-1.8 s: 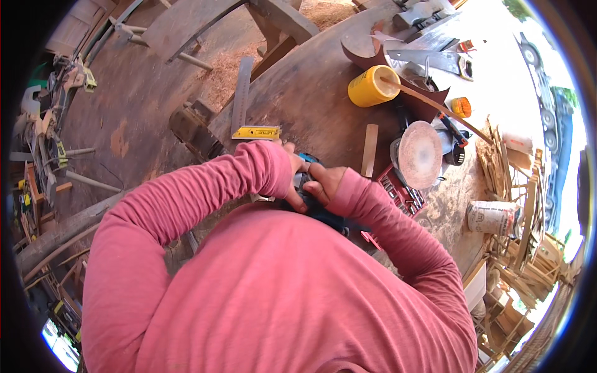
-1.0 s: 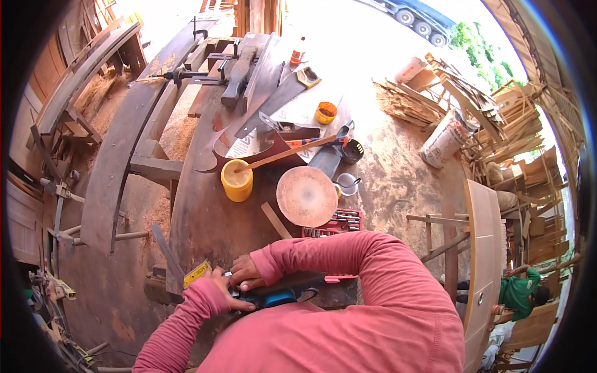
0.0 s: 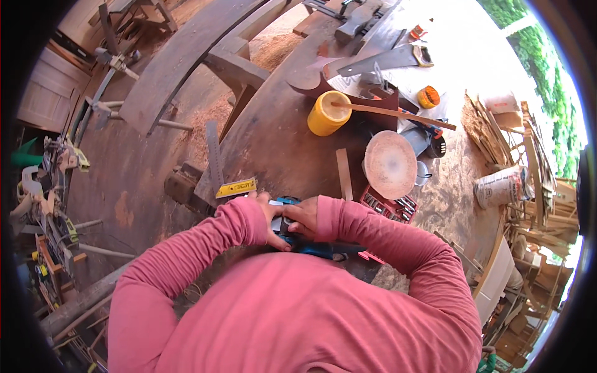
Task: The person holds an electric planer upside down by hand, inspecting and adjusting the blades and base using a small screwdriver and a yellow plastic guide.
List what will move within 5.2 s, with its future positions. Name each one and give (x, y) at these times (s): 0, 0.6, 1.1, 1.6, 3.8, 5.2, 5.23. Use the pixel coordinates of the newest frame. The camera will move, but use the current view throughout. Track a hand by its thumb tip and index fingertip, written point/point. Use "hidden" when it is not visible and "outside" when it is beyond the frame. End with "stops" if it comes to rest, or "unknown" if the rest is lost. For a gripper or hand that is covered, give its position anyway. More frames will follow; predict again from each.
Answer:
blue electric planer: (300, 233) (292, 227) (303, 231) (307, 232) (311, 226) (290, 221) (288, 221)
ratchet wrench: hidden hidden hidden hidden (311, 186) (386, 193) (386, 193)
left hand: (285, 254)/(280, 213) (282, 253)/(280, 214) (292, 251)/(282, 209) (293, 252)/(282, 209) (291, 214)/(295, 187) (278, 235)/(259, 209) (278, 239)/(257, 212)
right hand: (293, 232)/(281, 214) (284, 231)/(286, 217) (292, 213)/(293, 210) (297, 208)/(297, 201) (312, 199)/(317, 197) (323, 191)/(324, 183) (321, 184)/(318, 178)

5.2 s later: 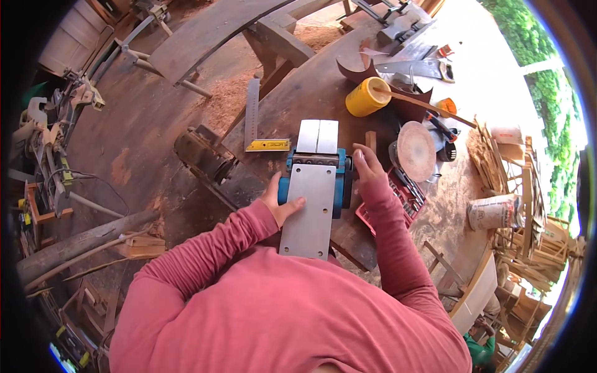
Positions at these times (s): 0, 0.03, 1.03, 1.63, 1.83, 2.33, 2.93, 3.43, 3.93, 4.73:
blue electric planer: (312, 188) (310, 188) (317, 172) (318, 168) (317, 167) (320, 162) (317, 159) stops
yellow-handled try square: (257, 142) (257, 142) (256, 143) (224, 132) (235, 145) (293, 156) (309, 163) (316, 170) stops
left hand: (299, 200)/(278, 176) (299, 204)/(277, 177) (268, 162)/(265, 139) (212, 129)/(218, 124) (220, 156)/(233, 141) (301, 221)/(308, 194) (304, 216)/(308, 196) (302, 219)/(307, 199) stops
right hand: (351, 161)/(350, 156) (349, 155)/(345, 151) (347, 159)/(345, 148) (347, 156)/(346, 147) (347, 154)/(344, 144) (346, 142)/(344, 133) (343, 145)/(341, 130) (340, 148)/(340, 129) stops

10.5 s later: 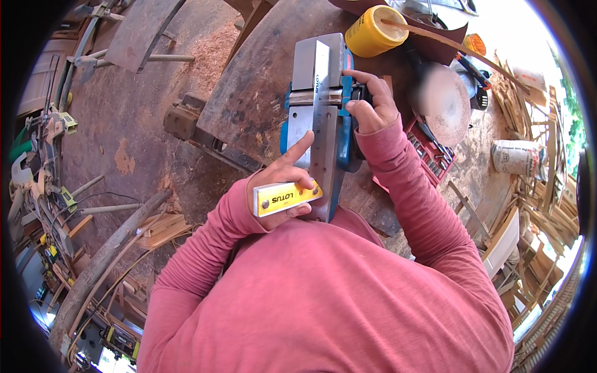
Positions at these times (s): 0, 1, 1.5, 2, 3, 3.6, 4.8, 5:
yellow-handled try square: (306, 188) (305, 188) (305, 186) (295, 181) (276, 172) stops

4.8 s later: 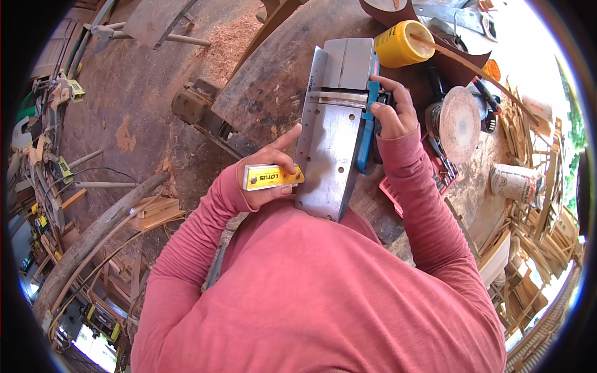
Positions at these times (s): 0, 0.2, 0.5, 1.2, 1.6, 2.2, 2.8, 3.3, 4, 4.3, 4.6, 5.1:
blue electric planer: (336, 128) (336, 127) (336, 127) (335, 127) (335, 127) (335, 127) (335, 126) (337, 125) (341, 123) (353, 132) (324, 127) (345, 134)
yellow-handled try square: (289, 168) (289, 168) (290, 169) (290, 169) (290, 169) (293, 168) (293, 167) (294, 166) (260, 107) (247, 112) stops
right hand: (375, 110)/(373, 84) (374, 110)/(373, 83) (375, 112)/(372, 86) (375, 103)/(374, 81) (375, 102)/(374, 81) (376, 100)/(374, 81) (374, 97)/(374, 81) unknown

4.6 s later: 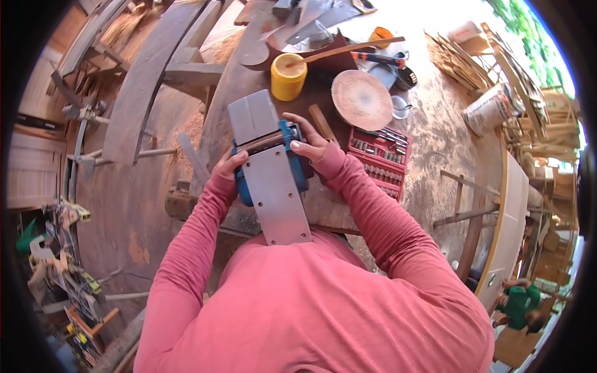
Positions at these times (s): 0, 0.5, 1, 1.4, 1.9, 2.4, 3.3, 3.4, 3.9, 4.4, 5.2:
blue electric planer: (269, 170) (287, 167) (299, 160) (300, 168) (300, 166) (302, 166) (303, 159) (298, 160) (283, 163) (278, 161) (275, 163)
yellow-handled try square: (196, 160) (196, 160) (196, 160) (196, 160) (196, 160) (196, 160) (196, 160) (196, 160) (196, 160) (209, 185) (208, 198)
ratchet wrench: (375, 133) (375, 133) (369, 107) (282, 104) (288, 98) (295, 95) (327, 75) (351, 84) (339, 160) hidden hidden
left hand: (244, 151)/(256, 143) (265, 153)/(269, 138) (284, 143)/(282, 134) (288, 144)/(266, 131) (287, 143)/(269, 132) (287, 144)/(269, 133) (286, 142)/(270, 133) (280, 143)/(270, 134) (257, 149)/(259, 148) (238, 197)/(221, 182) (258, 216)/(245, 202)
right hand: (294, 143)/(289, 119) (327, 151)/(329, 140) (324, 119)/(324, 116) (259, 130)/(265, 127) (263, 126)/(270, 124) (258, 128)/(266, 122) (282, 101)/(286, 106) (312, 116)/(320, 119) (335, 169)/(346, 163) (289, 127)/(288, 112) (294, 120)/(285, 113)

